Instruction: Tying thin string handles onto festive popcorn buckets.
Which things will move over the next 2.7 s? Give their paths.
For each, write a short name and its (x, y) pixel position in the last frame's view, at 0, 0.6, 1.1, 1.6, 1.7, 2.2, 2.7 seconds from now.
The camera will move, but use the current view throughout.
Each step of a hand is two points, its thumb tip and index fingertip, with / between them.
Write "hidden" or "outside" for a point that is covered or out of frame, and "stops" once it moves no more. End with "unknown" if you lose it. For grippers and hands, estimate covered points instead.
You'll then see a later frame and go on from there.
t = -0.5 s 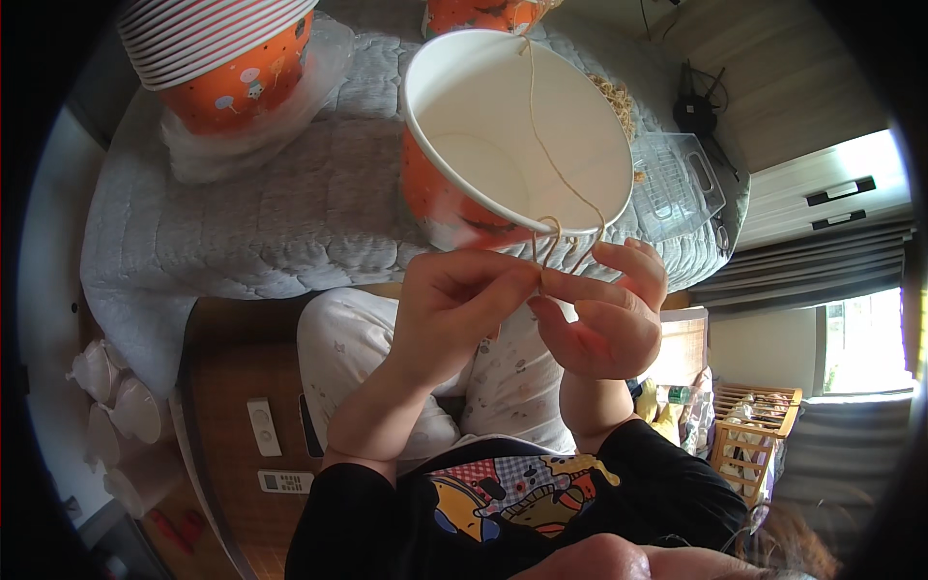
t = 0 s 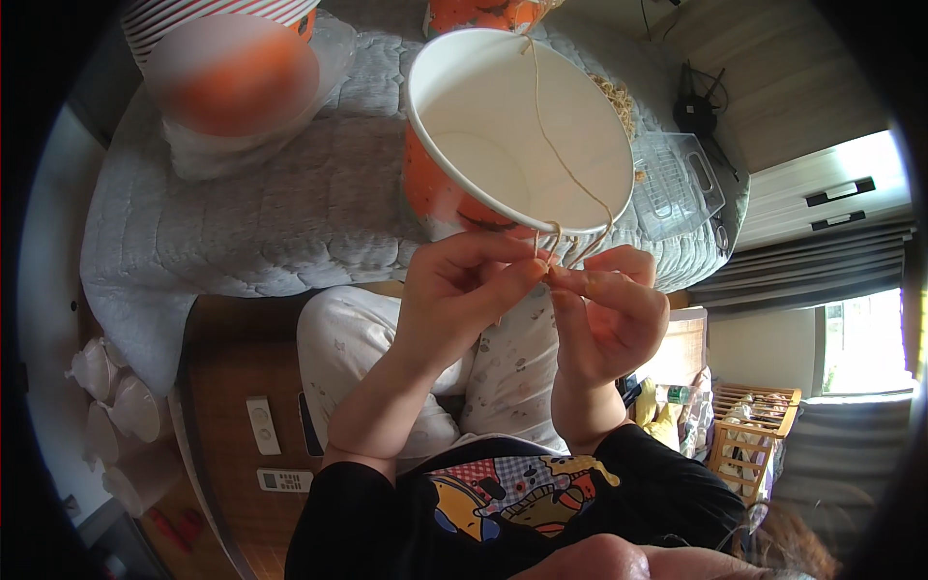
left hand: (526, 269)/(533, 247) (524, 275)/(528, 253) (518, 278)/(523, 255) (522, 285)/(529, 271) (525, 284)/(531, 273) (531, 301)/(539, 291) (532, 292)/(549, 287)
right hand: (542, 285)/(588, 279) (535, 285)/(585, 282) (552, 282)/(603, 286) (535, 278)/(547, 266) (536, 279)/(544, 260) (539, 283)/(540, 254) (551, 279)/(555, 262)

